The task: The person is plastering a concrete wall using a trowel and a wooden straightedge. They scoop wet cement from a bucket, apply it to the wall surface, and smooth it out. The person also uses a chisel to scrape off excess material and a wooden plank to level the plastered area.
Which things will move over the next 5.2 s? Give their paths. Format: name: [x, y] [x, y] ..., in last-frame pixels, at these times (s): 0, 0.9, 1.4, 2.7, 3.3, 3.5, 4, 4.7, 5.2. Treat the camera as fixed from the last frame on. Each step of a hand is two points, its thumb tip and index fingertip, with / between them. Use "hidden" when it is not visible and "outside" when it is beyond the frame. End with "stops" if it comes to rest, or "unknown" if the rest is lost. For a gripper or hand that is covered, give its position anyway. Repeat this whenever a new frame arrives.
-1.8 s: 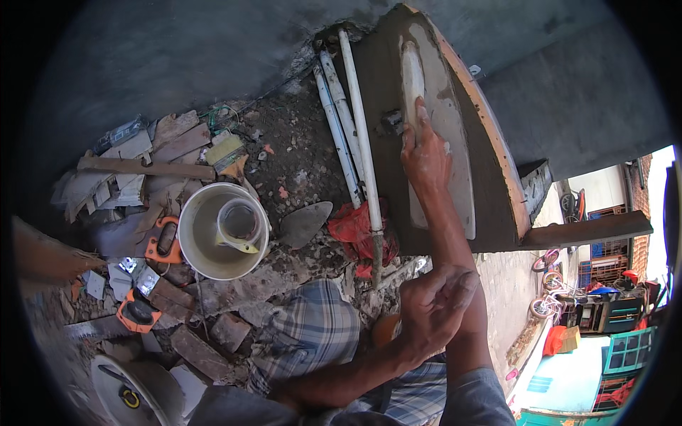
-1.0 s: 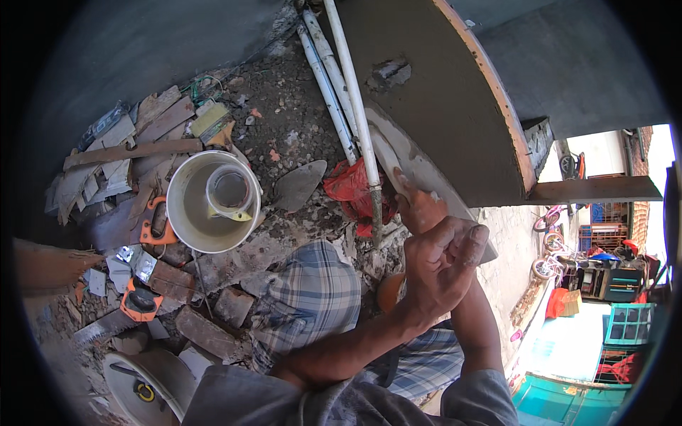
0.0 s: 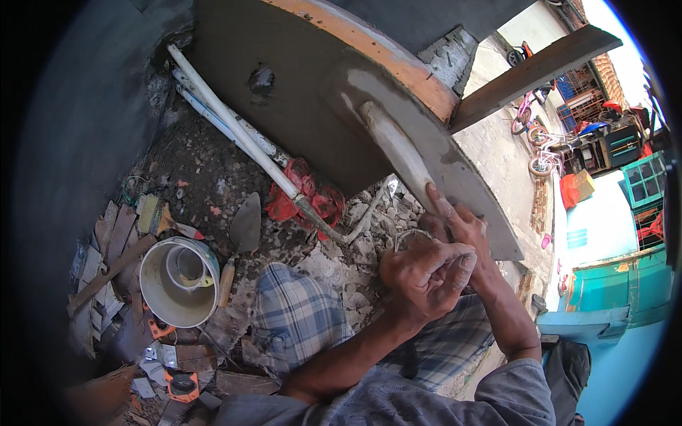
long plastering float: [418, 160] [402, 196] [458, 143] [455, 319] [467, 323] stops
pointed trowel with wooden handle: [241, 239] [241, 239] [241, 239] [241, 239] [241, 239] [241, 239] [241, 239] [238, 230] [253, 264]
left hand: [462, 258]/[460, 249] [478, 277]/[472, 264] [480, 284]/[475, 263] [431, 239]/[419, 250] [345, 318]/[296, 296] [368, 335]/[316, 312] [286, 328]/[269, 323] [221, 260]/[215, 256] [259, 306]/[245, 302]
right hand: [430, 225]/[429, 184] [385, 237]/[377, 207] [408, 196]/[416, 152] [442, 337]/[449, 331] [479, 284]/[474, 282] [484, 250]/[484, 244] [470, 244]/[465, 238] [497, 264]/[495, 258] [429, 263]/[426, 253]

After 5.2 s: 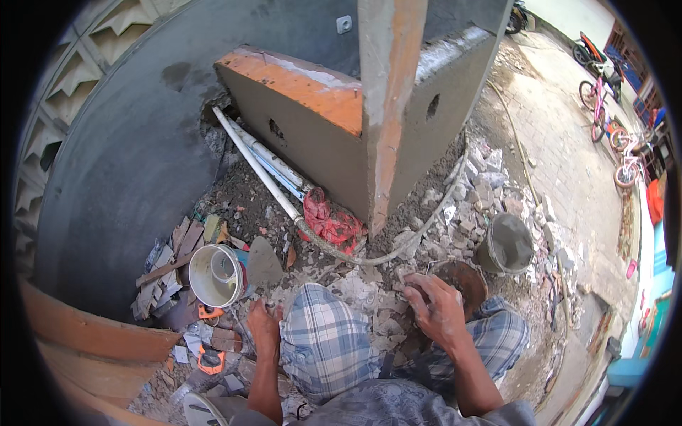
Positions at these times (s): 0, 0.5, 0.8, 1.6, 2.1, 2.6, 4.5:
pointed trowel with wooden handle: [263, 272] [308, 196] [372, 223] [361, 253] [364, 258] [457, 228] [393, 194]
left hand: [277, 310]/[265, 304] [339, 267]/[313, 262] [285, 255]/[279, 239] [230, 255]/[250, 241] [229, 272]/[249, 247] [244, 277]/[260, 251] [292, 241]/[303, 229]
right hand: [410, 291]/[411, 280] [320, 289]/[336, 246] [351, 281]/[364, 262] [341, 280]/[343, 280] [356, 278]/[345, 281] [452, 274]/[455, 264] [387, 236]/[377, 232]

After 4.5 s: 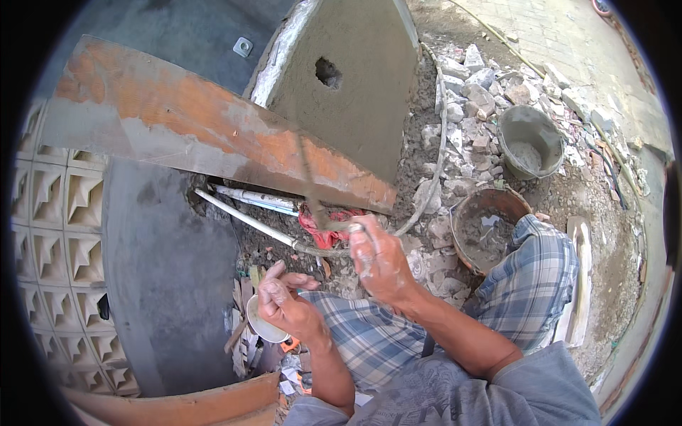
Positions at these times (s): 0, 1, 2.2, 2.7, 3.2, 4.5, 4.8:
pointed trowel with wooden handle: [314, 200] [330, 221] [391, 222] [383, 239] [380, 240] [325, 233] [304, 213]
left hand: [263, 283]/[278, 263] [257, 292]/[272, 270] [253, 293]/[268, 269] [253, 299]/[271, 272] [254, 304]/[271, 276] [267, 300]/[281, 279] [269, 299]/[284, 279]
right hand: [356, 228]/[353, 225] [358, 244]/[354, 253] [393, 216]/[388, 225] [390, 229]/[383, 239] [385, 234]/[375, 245] [352, 253]/[348, 263] [350, 241]/[350, 253]

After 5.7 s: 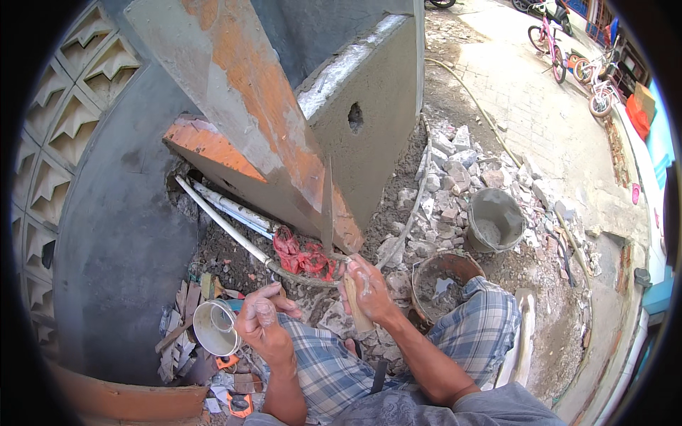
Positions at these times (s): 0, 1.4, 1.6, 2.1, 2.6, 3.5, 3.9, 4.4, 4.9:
pointed trowel with wooden handle: [332, 234] [345, 255] [340, 261] [393, 281] [396, 308] hidden hidden [386, 313] [386, 313]
left hand: [259, 299]/[274, 285] [252, 291]/[214, 269] [249, 291]/[218, 268] [230, 298]/[219, 277] [224, 296]/[223, 275] [296, 372]/[280, 357] outside outside outside
right hand: [353, 261]/[344, 273] [358, 270]/[344, 284] [355, 274]/[342, 287] [395, 294]/[389, 304] [373, 325]/[388, 326] [451, 251]/[474, 216] [433, 274]/[435, 254] [422, 285]/[424, 266] [419, 301]/[418, 280]

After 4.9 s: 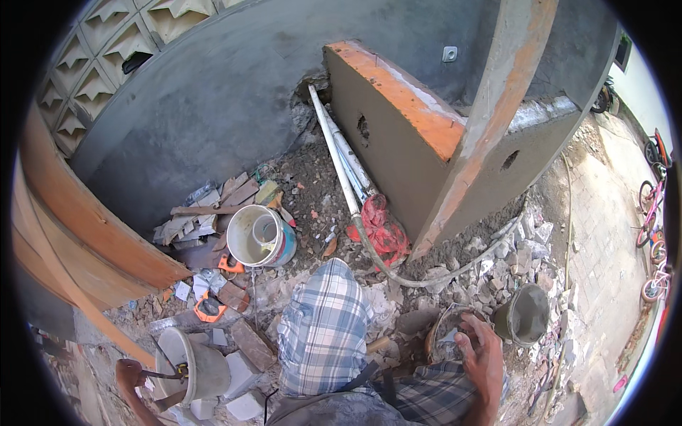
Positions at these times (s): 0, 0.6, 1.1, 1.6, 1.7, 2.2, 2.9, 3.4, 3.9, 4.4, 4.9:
pincers with black and orange handles: [160, 374] [161, 281] [519, 312] [498, 280] [493, 261] [493, 237] [490, 212] [496, 223] [519, 281] [530, 311] [471, 325]
small nail: hidden hidden hidden hidden hidden hidden hidden [464, 188] [492, 181] [518, 174] [544, 168]
left hand: [135, 367]/[139, 371] [93, 271]/[106, 276] [448, 286]/[458, 300] [460, 224]/[461, 226] [456, 204]/[461, 208] [454, 196]/[462, 196] [455, 193]/[462, 195] [457, 190]/[464, 193] [455, 192]/[463, 195] [492, 221]/[492, 225] [543, 179]/[537, 171]
right hand: [457, 336]/[466, 318] [434, 371]/[456, 315] [485, 330]/[481, 299] [492, 289]/[488, 279] [489, 279]/[485, 267] [493, 256]/[493, 233] [514, 246]/[506, 208] [506, 243]/[499, 222] [521, 294]/[508, 282] [517, 335]/[522, 313] [462, 340]/[466, 311]

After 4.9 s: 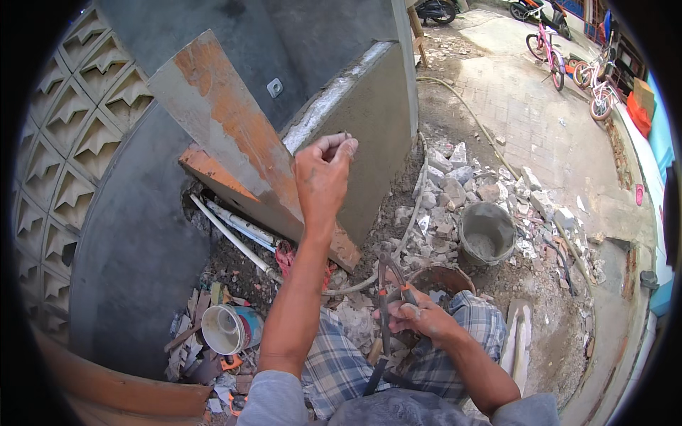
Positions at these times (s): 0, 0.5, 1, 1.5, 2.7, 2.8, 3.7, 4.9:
pincers with black and orange handles: [392, 293] [398, 292] [401, 252] [373, 263] [374, 257] [362, 252] [373, 254] [390, 261]
cement-stained orange wooden plank: [250, 149] [250, 149] [250, 149] [250, 149] [250, 149] [250, 149] [279, 203] [381, 176]
left hand: [349, 144]/[346, 141] [311, 72]/[303, 63] [346, 268]/[350, 268] [340, 251]/[347, 250] [341, 252]/[345, 246] [341, 253]/[345, 247] [341, 251]/[347, 244] [357, 247]/[351, 246]
right hand: [397, 309]/[388, 284] [400, 306]/[392, 284] [402, 261]/[396, 251] [376, 272]/[373, 255] [378, 259]/[371, 256] [382, 256]/[373, 247] [399, 264]/[387, 250] [415, 273]/[405, 261]

